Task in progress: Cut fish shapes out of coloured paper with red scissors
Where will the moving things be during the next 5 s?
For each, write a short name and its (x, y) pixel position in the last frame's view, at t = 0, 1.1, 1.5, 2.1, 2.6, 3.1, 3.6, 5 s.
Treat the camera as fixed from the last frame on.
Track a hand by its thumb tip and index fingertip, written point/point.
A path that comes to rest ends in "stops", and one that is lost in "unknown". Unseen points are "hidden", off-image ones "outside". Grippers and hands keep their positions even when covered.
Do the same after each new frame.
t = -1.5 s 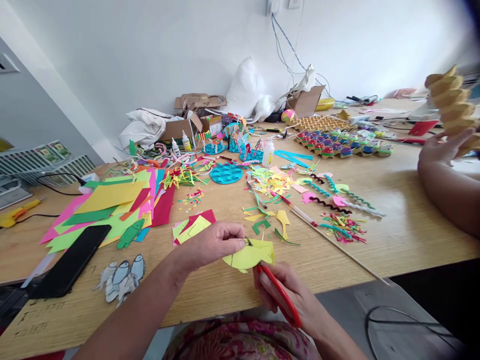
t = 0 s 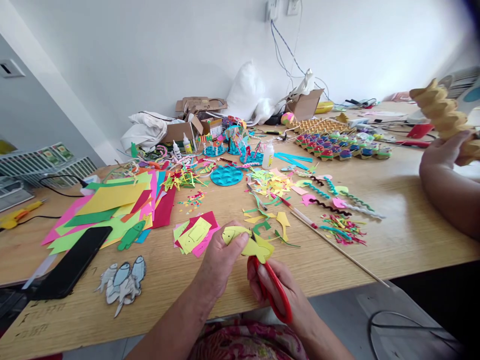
red scissors: (269, 283) (273, 283) (274, 285) (275, 283) (276, 285) (275, 285) (268, 281) (279, 283)
yellow paper fish: (247, 243) (246, 246) (248, 246) (248, 245) (247, 247) (246, 246) (242, 242) (227, 232)
left hand: (247, 234)/(246, 241) (250, 236)/(247, 243) (253, 237)/(248, 244) (253, 236)/(249, 243) (254, 238)/(251, 247) (253, 239)/(247, 247) (244, 235)/(246, 240) (232, 229)/(227, 231)
right hand: (256, 263)/(259, 290) (256, 265)/(264, 296) (257, 268)/(262, 297) (258, 265)/(263, 294) (258, 266)/(267, 297) (259, 265)/(266, 296) (253, 265)/(258, 291) (264, 265)/(258, 293)

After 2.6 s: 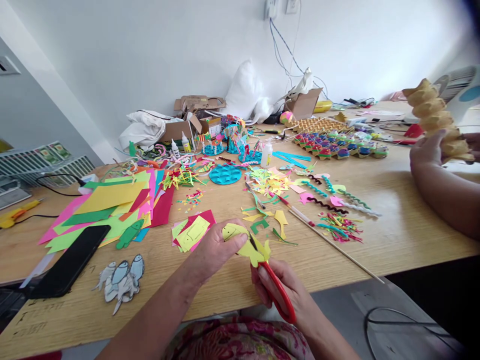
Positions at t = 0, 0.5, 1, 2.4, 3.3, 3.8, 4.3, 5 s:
red scissors: (272, 282) (272, 281) (265, 278) (276, 279) (246, 254) (246, 260) (250, 267) (250, 263)
yellow paper fish: (245, 244) (243, 243) (240, 239) (224, 230) (215, 223) (216, 226) (218, 230) (220, 230)
left hand: (251, 236)/(248, 244) (250, 236)/(244, 244) (242, 233)/(243, 238) (230, 227)/(225, 229) (218, 218)/(218, 223) (220, 221)/(219, 223) (222, 224)/(221, 226) (225, 226)/(227, 225)
right hand: (255, 263)/(264, 293) (256, 263)/(263, 293) (250, 262)/(255, 287) (261, 262)/(256, 289) (232, 245)/(247, 271) (231, 248)/(241, 274) (234, 255)/(240, 281) (234, 251)/(241, 278)

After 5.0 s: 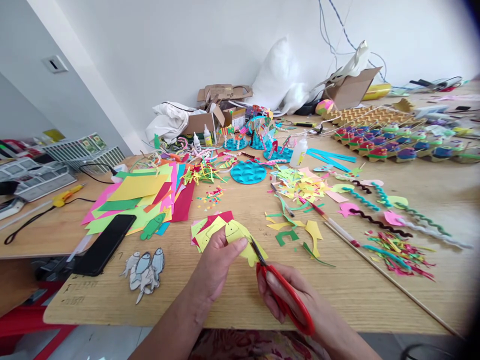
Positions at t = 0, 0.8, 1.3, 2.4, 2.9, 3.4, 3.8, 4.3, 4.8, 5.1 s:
red scissors: (279, 287) (283, 289) (286, 292) (286, 294) (287, 296) stops
yellow paper fish: (245, 242) (247, 246) (250, 246) (248, 250) (250, 255) stops
left hand: (250, 238)/(253, 237) (255, 243)/(256, 244) (259, 245)/(258, 247) (257, 248)/(256, 250) (258, 250)/(258, 253) stops
right hand: (261, 270)/(266, 299) (264, 272)/(273, 303) (266, 276)/(276, 306) (268, 279)/(287, 312) (267, 280)/(286, 312) (267, 284)/(287, 316) (268, 283)/(286, 315) (269, 283)/(289, 314) (267, 281)/(286, 313) (269, 282)/(289, 315)

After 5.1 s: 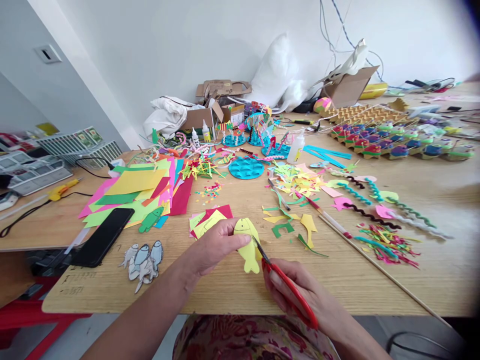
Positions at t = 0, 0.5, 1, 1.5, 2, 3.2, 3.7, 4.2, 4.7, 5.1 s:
red scissors: (283, 283) (282, 281) (280, 282) (283, 283) (285, 285) hidden (277, 282) (269, 277) (280, 280) (265, 279)
yellow paper fish: (247, 245) (248, 244) (250, 245) (255, 248) (258, 249) (245, 233) (239, 232) (239, 235) (232, 235) (231, 236)
left hand: (257, 240)/(255, 242) (256, 238)/(254, 241) (256, 234)/(252, 241) (261, 235)/(257, 244) (263, 235)/(260, 244) (241, 220)/(243, 227) (237, 219)/(237, 227) (235, 220)/(236, 226) (228, 222)/(231, 225) (227, 222)/(230, 223)
right hand: (264, 269)/(283, 299) (265, 268)/(283, 298) (264, 266)/(279, 296) (265, 266)/(272, 294) (267, 267)/(274, 294) unknown

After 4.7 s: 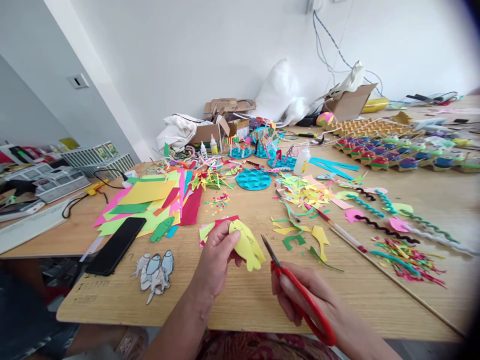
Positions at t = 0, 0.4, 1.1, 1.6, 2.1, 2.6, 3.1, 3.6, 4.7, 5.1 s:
red scissors: (295, 292) (280, 291) (275, 285) (274, 281) (272, 282) (272, 281) (273, 281) (274, 283) stops
yellow paper fish: (245, 245) (244, 246) (245, 251) (248, 256) (247, 257) (246, 257) (248, 260) (248, 261) (247, 265) (246, 267)
left hand: (241, 231)/(243, 235) (239, 232)/(243, 233) (242, 235)/(245, 239) (246, 240)/(247, 248) (246, 241)/(247, 248) (242, 238)/(245, 245) (247, 239)/(244, 251) (247, 240)/(243, 252) (249, 242)/(245, 257) (248, 244)/(246, 257)
right hand: (276, 271)/(289, 306) (258, 273)/(273, 305) (254, 267)/(263, 295) (252, 266)/(263, 292) (252, 264)/(262, 292) (253, 264)/(263, 293) (252, 267)/(265, 295) (252, 269)/(265, 296) (254, 267)/(268, 299) (254, 269)/(270, 299)

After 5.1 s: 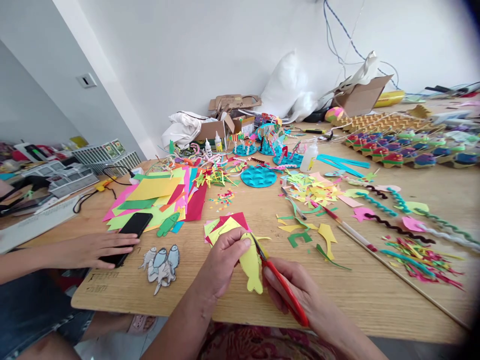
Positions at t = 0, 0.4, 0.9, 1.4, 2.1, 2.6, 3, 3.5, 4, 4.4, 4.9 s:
red scissors: (279, 281) (281, 284) (283, 287) (285, 290) (289, 294) (288, 289) (287, 288) (288, 291) (296, 292) (311, 277) (337, 278)
yellow paper fish: (251, 262) (251, 266) (248, 269) (247, 273) (249, 274) (254, 270) (254, 270) (249, 273) (250, 269) (250, 260) (233, 258)
yellow paper offcut with fish-shaped hole: hidden hidden hidden hidden hidden hidden hidden hidden (267, 258) (268, 256) (277, 267)
left hand: (253, 240)/(250, 252) (256, 243)/(254, 253) (257, 247)/(258, 256) (258, 253)/(263, 261) (261, 256)/(266, 264) (264, 249)/(262, 258) (263, 248)/(260, 258) (260, 252)/(261, 259) (264, 253)/(264, 259) (266, 243)/(258, 249) (246, 242)/(236, 250)
right hand: (259, 265)/(275, 295) (261, 265)/(275, 295) (262, 271)/(281, 301) (265, 273)/(282, 303) (266, 277)/(286, 308) (267, 270)/(283, 300) (267, 272)/(285, 299) (267, 276)/(286, 303) (272, 278)/(294, 303) (290, 260)/(302, 287) (313, 273)/(322, 278)

